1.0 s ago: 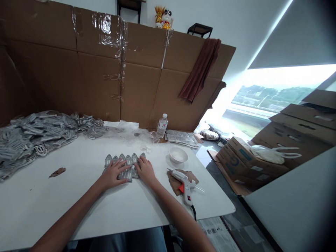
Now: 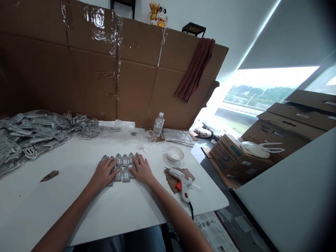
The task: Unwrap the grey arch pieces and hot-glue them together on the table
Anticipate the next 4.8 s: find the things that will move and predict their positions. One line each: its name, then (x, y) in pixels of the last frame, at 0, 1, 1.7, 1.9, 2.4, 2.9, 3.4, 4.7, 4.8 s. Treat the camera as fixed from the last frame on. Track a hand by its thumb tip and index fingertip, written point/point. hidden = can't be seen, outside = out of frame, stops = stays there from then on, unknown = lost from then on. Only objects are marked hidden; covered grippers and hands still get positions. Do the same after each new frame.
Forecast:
small stack of translucent film pieces: hidden hidden hidden hidden hidden hidden (172, 152) (126, 157) (120, 161)
left hand: (118, 169)/(119, 161) (123, 180)/(121, 163) (119, 174)/(120, 162) (117, 171)/(119, 161) (117, 170)/(119, 160) (117, 169)/(118, 160) (117, 170)/(119, 161) (118, 164)/(119, 159) (117, 163)/(118, 158)
right hand: (130, 168)/(132, 158) (126, 171)/(127, 160) (147, 152)/(145, 148) (169, 144)/(168, 144) (176, 151)/(175, 150) (170, 151)/(176, 151) (171, 154)/(172, 151) (127, 155)/(128, 159) (120, 159)/(122, 161)

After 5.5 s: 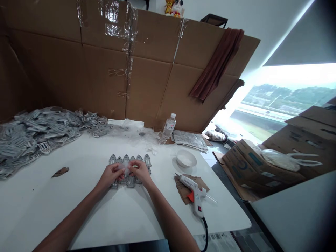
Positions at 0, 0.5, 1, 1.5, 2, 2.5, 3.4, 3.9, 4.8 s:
small stack of translucent film pieces: (125, 168) (125, 167) (122, 167) (122, 165) (124, 168) (124, 167) (123, 166) (119, 163) (115, 161)
left hand: (126, 169)/(125, 170) (126, 169)/(124, 170) (124, 167)/(122, 168) (124, 167)/(122, 169) (127, 169)/(124, 172) (126, 169)/(123, 172) (126, 168)/(123, 171) (122, 164)/(120, 167) (118, 161)/(117, 163)
right hand: (128, 166)/(128, 165) (128, 166)/(128, 165) (151, 158)/(147, 157) (148, 161)/(144, 160) (128, 166)/(128, 169) (143, 162)/(137, 159) (125, 168)/(127, 170) (135, 162)/(131, 160) (127, 158)/(125, 159)

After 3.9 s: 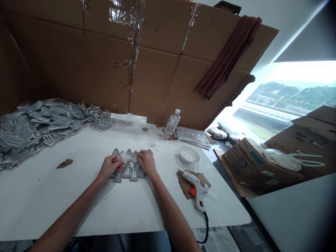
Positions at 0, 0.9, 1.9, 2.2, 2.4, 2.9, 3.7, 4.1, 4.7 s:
small stack of translucent film pieces: (123, 157) (119, 155) (117, 152) (110, 152) (110, 152) (114, 151) (108, 150) (108, 151) (114, 153)
left hand: (126, 158)/(124, 161) (122, 156)/(120, 157) (117, 152)/(116, 154) (112, 149)/(111, 151) (112, 149)/(112, 152) (117, 152)/(116, 153) (112, 149)/(111, 151) (112, 148)/(110, 151) (118, 153)/(114, 157)
right hand: (138, 157)/(134, 154) (131, 152)/(128, 154) (122, 148)/(119, 151) (124, 151)/(120, 151) (125, 157)/(121, 157) (117, 148)/(117, 152) (116, 147)/(113, 149) (120, 150)/(118, 151) (121, 159)/(119, 158)

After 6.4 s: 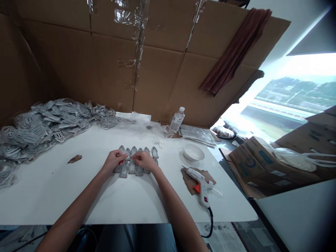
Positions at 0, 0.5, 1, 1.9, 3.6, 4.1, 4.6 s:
right hand: (135, 160)/(131, 161) (134, 156)/(134, 160) (136, 165)/(136, 161) (155, 156)/(156, 151) unknown

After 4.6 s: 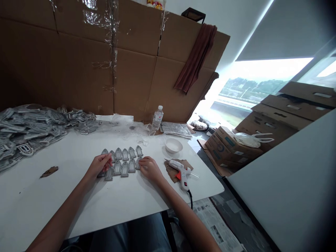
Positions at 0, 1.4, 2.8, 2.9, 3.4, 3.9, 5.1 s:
white hot glue gun with orange trigger: (183, 172) (174, 157) (162, 156) (162, 156) (161, 155) stops
left hand: (113, 154)/(111, 162) (128, 171)/(127, 172) (141, 180)/(144, 168) (142, 180)/(144, 168) (141, 179)/(144, 167) (142, 180)/(145, 169) (143, 181)/(144, 170)

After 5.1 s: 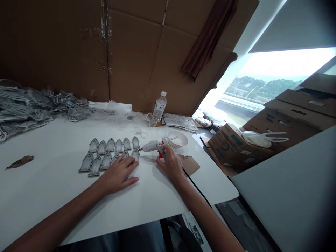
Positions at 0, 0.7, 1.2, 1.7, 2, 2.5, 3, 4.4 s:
left hand: (137, 178)/(140, 164) (138, 179)/(141, 164) (138, 179)/(141, 164) (138, 179)/(142, 164) (138, 179)/(142, 164) (137, 178)/(141, 164) (134, 170)/(136, 162) (133, 169)/(135, 165)

